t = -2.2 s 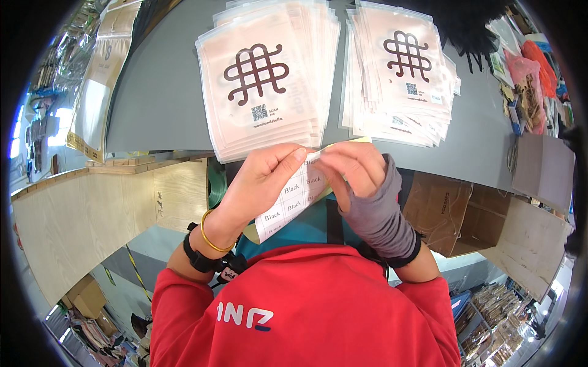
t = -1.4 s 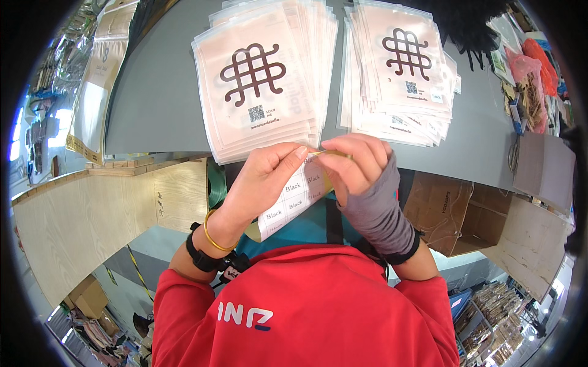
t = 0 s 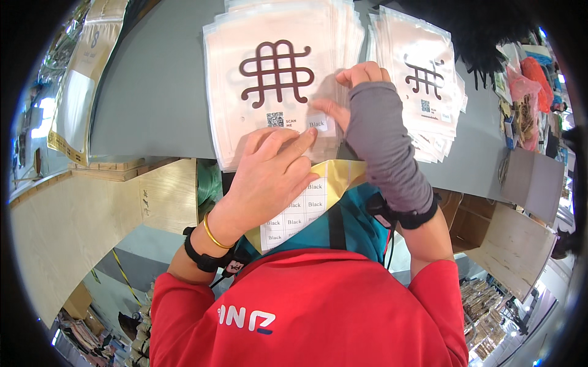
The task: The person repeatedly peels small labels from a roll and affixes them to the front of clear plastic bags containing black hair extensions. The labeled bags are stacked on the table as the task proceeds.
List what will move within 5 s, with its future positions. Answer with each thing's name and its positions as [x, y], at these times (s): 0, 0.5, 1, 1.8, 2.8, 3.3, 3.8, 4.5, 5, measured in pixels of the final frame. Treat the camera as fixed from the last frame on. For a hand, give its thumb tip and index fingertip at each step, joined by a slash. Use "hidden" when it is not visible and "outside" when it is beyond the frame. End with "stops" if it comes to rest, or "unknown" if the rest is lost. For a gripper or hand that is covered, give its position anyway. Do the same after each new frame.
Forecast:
label sheet with yellow backing: [308, 198] [310, 200] [331, 185] [313, 185] [319, 208] [312, 198] [335, 181] [333, 187] [311, 183]
pink zip bag with logo: [276, 81] [376, 62] [452, 96] stops
pink zip bag with logo: hidden [266, 86] [266, 86] [266, 86] [266, 86] [270, 86] [374, 69] [410, 80] [410, 80]
small white 'Black' label: [318, 124] [405, 110] [461, 131] stops
small white 'Black' label: hidden hidden hidden [324, 149] [310, 130] [311, 132] [410, 110] [435, 121] [435, 121]
small white 'Black' label: hidden hidden hidden hidden hidden hidden hidden [324, 162] [306, 151]
left hand: [310, 179]/[292, 173] [297, 184]/[282, 183] [315, 164]/[317, 140] [290, 144]/[308, 143] [308, 202]/[311, 193] [304, 182]/[300, 178] [279, 155]/[304, 166] [305, 146]/[324, 157] [288, 140]/[314, 146]
right hand: [319, 98]/[340, 86] [410, 71]/[412, 76] [337, 167]/[346, 154] [331, 160]/[335, 140] [316, 124]/[323, 122] [313, 109]/[333, 101] [412, 73]/[413, 77] [338, 171]/[345, 146] [326, 165]/[318, 148]

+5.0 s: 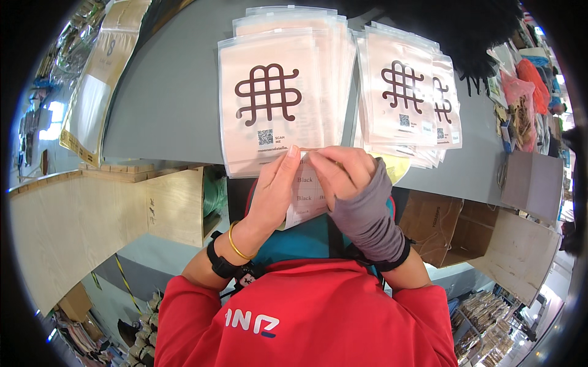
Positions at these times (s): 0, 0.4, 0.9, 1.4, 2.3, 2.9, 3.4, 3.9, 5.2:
label sheet with yellow backing: [311, 188] [316, 195] [320, 199] [330, 170] [349, 176] [351, 181] [344, 202] [339, 202] [329, 199]
small white 'Black' label: [305, 158] [327, 175] [306, 141] stops
left hand: [289, 148]/[314, 154] [291, 178]/[302, 173] [304, 186]/[302, 176] [260, 149]/[279, 153] [287, 172]/[282, 128] [297, 184]/[301, 176] [319, 200]/[324, 168] [341, 196]/[341, 184] [334, 193]/[335, 180]
right hand: [325, 171]/[316, 154] [333, 170]/[336, 163] [310, 132]/[317, 122] [380, 152]/[403, 119] [395, 183]/[401, 159] [397, 172]/[412, 152] [349, 195]/[355, 184] [360, 202]/[359, 179] [350, 191]/[354, 180]

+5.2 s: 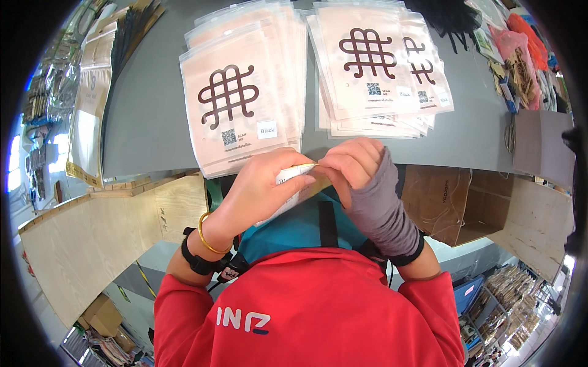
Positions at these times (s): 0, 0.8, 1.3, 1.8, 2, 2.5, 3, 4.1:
label sheet with yellow backing: [301, 186] [301, 207] [303, 191] [330, 193] [325, 203] [331, 212] [325, 204] [322, 204]
small white 'Black' label: hidden hidden hidden hidden hidden hidden [283, 195] [322, 196]
left hand: [307, 179]/[308, 165] [298, 187]/[290, 179] [289, 177]/[283, 174] [317, 204]/[309, 155] [313, 208]/[308, 173] [308, 220]/[310, 200] [277, 208]/[283, 177] [310, 207]/[316, 187]
right hand: [324, 175]/[321, 163] [314, 190]/[318, 174] [352, 170]/[371, 146] [359, 180]/[345, 161] [358, 177]/[344, 163] [373, 180]/[362, 157] [386, 176]/[376, 157] [329, 208]/[334, 176]

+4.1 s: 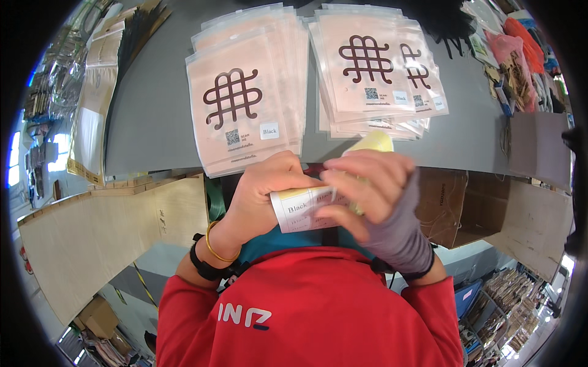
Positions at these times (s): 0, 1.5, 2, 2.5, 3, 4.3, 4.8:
label sheet with yellow backing: [322, 202] [337, 211] [372, 206] [382, 212] [381, 212] [307, 186] [299, 189]
pink zip bag with logo: [367, 63] [367, 63] [374, 59] [384, 54] [384, 54] hidden hidden
pink zip bag with logo: [232, 102] [232, 102] [232, 102] [232, 102] [232, 102] [334, 53] [378, 56]
small white 'Black' label: [269, 131] [269, 131] [269, 131] [269, 131] [269, 131] [385, 82] [415, 87]
small white 'Black' label: [322, 195] [410, 60] [410, 54] [404, 122] [387, 124] hidden [388, 125]
small white 'Black' label: hidden hidden hidden hidden hidden [252, 167] [281, 183]
left hand: [310, 205]/[316, 186] [296, 194]/[293, 181] [331, 170]/[338, 161] [349, 176]/[361, 170] [349, 177]/[361, 171] [264, 169]/[271, 154] [291, 186]/[296, 181]
right hand: [329, 206]/[333, 174] [395, 95]/[400, 57] [400, 99]/[401, 62] [393, 120]/[396, 114] [375, 120]/[379, 116] [356, 40]/[369, 45] [290, 193]/[291, 166]

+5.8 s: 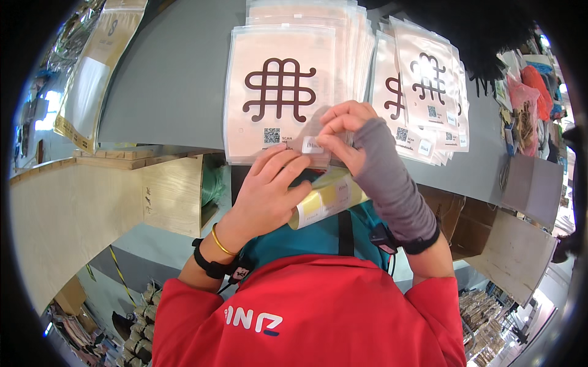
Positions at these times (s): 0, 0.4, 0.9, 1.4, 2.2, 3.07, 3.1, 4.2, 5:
label sheet with yellow backing: [326, 199] [318, 194] [329, 188] [334, 197] [308, 217] [316, 213] [317, 213] [315, 195] [345, 187]
pink zip bag with logo: [279, 95] [279, 95] [308, 83] [438, 85] [438, 85] [438, 85] [438, 85] [438, 85] hidden
pink zip bag with logo: hidden hidden [282, 98] [282, 98] [282, 98] [282, 98] [282, 98] [306, 73] [443, 96]
small white 'Black' label: [312, 145] [310, 144] [336, 134] [451, 128] [451, 128] [451, 128] [451, 128] [451, 128] hidden
small white 'Black' label: hidden hidden hidden [344, 187] [322, 201] [340, 158] [337, 151] [336, 123] [456, 137]
left hand: [295, 195]/[301, 189] [293, 191]/[296, 185] [298, 187]/[309, 181] [306, 198]/[312, 182] [302, 194]/[317, 185] [287, 207]/[295, 188] [288, 206]/[298, 187] [303, 180]/[307, 167] [318, 174]/[321, 137]
right hand: [323, 141]/[332, 138] [314, 141]/[329, 131] [353, 91]/[363, 97] [371, 164]/[377, 130] [333, 203]/[338, 191] [353, 158]/[357, 153] [348, 152]/[352, 147] [349, 83]/[363, 84] [395, 175]/[394, 149]

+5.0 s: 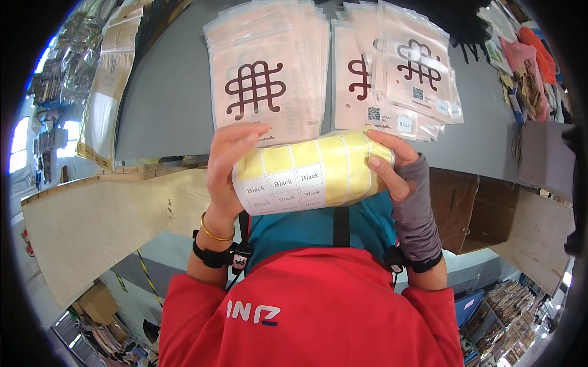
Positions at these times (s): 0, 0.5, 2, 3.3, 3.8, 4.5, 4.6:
label sheet with yellow backing: [312, 173] [317, 180] [281, 206] [307, 202] [304, 185] [285, 192] [281, 190]
pink zip bag with logo: [254, 94] [254, 94] [254, 94] [266, 94] [385, 56] [394, 57] [394, 57]
small white 'Black' label: [255, 188] [276, 182] [278, 192] [307, 133] [422, 89] [427, 89] [427, 89]
left hand: [282, 163]/[269, 128] [290, 185]/[295, 163] [282, 196]/[283, 183] [289, 176]/[292, 169] [287, 180]/[282, 158] [288, 178]/[296, 165] [287, 182]/[292, 170]
right hand: [370, 156]/[368, 131] [379, 152]/[383, 134] [288, 192]/[290, 178] [308, 97]/[324, 92] [406, 47]/[421, 41] [299, 181]/[300, 156] [300, 182]/[297, 158]

